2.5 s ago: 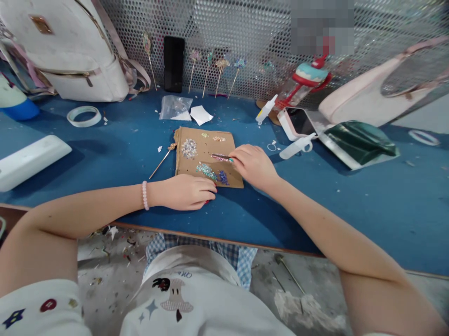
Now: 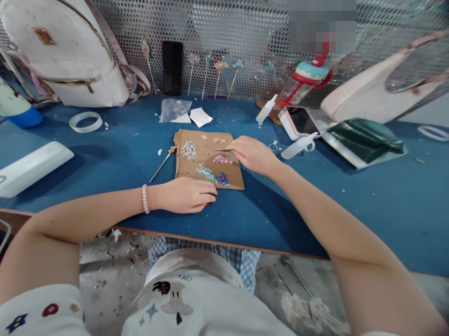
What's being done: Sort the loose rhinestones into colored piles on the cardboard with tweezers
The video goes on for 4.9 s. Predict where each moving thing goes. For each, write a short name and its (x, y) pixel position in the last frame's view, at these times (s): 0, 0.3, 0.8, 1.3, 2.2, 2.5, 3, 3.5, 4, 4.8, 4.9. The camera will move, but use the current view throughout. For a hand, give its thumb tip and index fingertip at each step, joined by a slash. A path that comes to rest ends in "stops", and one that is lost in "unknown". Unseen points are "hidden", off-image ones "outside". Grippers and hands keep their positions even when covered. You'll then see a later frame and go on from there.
metal tweezers: (227, 150) (225, 163) (223, 159) (222, 155) (222, 147) (224, 147) (222, 155) (222, 149) (223, 147) (229, 154) (229, 153)
pile of pink rhinestones: (222, 160) (220, 159) (219, 157) (219, 153) (219, 148) stops
right hand: (233, 151)/(223, 152) (229, 163)/(220, 166) (231, 160)/(227, 165) (231, 156)/(225, 161) (228, 148)/(220, 150) (229, 148)/(220, 149) (230, 156)/(222, 158) (229, 150)/(218, 151) (230, 148)/(220, 150) (234, 150)/(229, 156) (234, 150)/(229, 155)

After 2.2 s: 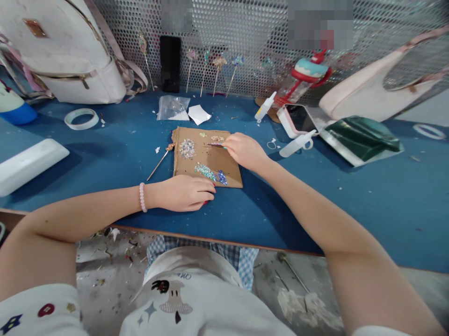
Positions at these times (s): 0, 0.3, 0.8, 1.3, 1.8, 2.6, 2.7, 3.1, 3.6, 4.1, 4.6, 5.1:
metal tweezers: (220, 145) (222, 145) (221, 153) (220, 147) (221, 145) (227, 152) (227, 151) (231, 147) (240, 146) (238, 155) stops
right hand: (226, 146)/(218, 148) (227, 146)/(218, 147) (228, 154)/(220, 156) (228, 148)/(216, 149) (229, 146)/(218, 148) (233, 149)/(228, 154) (232, 148)/(227, 153) (237, 145)/(230, 150) (243, 149)/(240, 151) (238, 152)/(237, 156) (236, 150)/(237, 155) (234, 152)/(236, 157)

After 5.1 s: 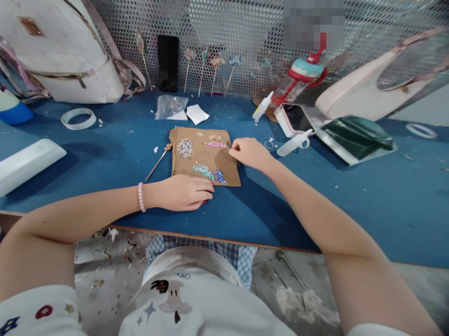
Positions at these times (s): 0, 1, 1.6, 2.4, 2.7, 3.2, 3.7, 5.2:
metal tweezers: (233, 153) (237, 162) (239, 158) (239, 161) (239, 161) (240, 157) (235, 154) (237, 146)
right hand: (232, 151)/(234, 156) (236, 156)/(239, 160) (237, 153)/(240, 158) (237, 156)/(241, 161) (237, 156)/(241, 161) (239, 154)/(243, 159) (238, 153)/(238, 157) (241, 144)/(235, 149)

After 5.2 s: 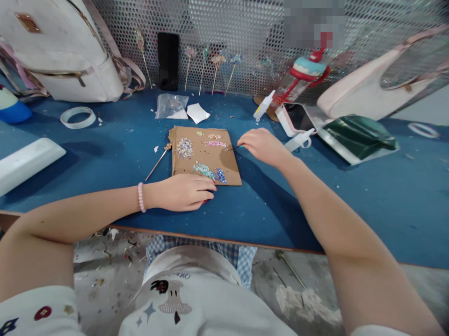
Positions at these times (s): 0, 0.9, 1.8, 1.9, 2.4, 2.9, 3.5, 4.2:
metal tweezers: (238, 146) (232, 147) (226, 142) (232, 139) (234, 146) (232, 147) (233, 150) (232, 151)
right hand: (242, 144)/(236, 148) (235, 146)/(227, 150) (231, 141)/(222, 145) (236, 139)/(228, 143) (236, 146)/(226, 147) (233, 146)/(225, 147) (236, 151)/(228, 151) (234, 153)/(229, 156)

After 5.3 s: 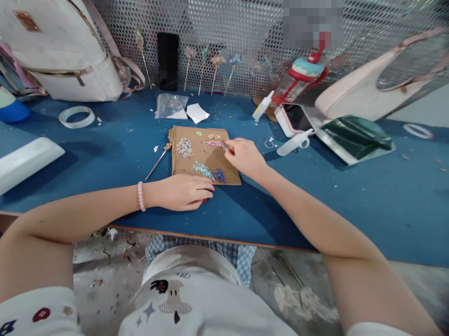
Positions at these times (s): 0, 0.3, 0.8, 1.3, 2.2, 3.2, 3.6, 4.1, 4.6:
metal tweezers: (230, 148) (228, 147) (224, 146) (224, 143) (223, 141) (214, 136) stops
right hand: (230, 150)/(225, 155) (229, 150)/(225, 155) (224, 149)/(220, 155) (228, 146)/(223, 150) (225, 140)/(222, 145) (217, 135)/(212, 139) (220, 137)/(214, 141) (220, 137)/(214, 142) (217, 137)/(210, 140)

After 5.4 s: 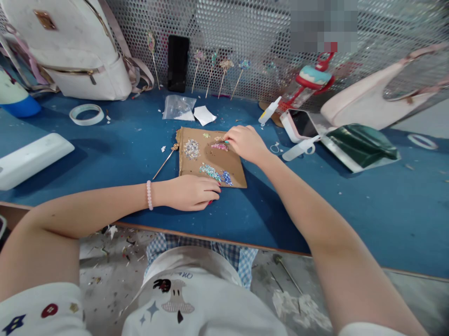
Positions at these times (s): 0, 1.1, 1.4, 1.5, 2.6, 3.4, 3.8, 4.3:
metal tweezers: (222, 142) (235, 154) (235, 153) (233, 152) (232, 150) (235, 146) (229, 143) (236, 144)
right hand: (230, 139)/(222, 143) (238, 154)/(230, 156) (239, 155)/(231, 158) (238, 155)/(234, 161) (235, 154)/(228, 159) (240, 143)/(234, 149) (232, 145)/(226, 150) (240, 144)/(233, 148)

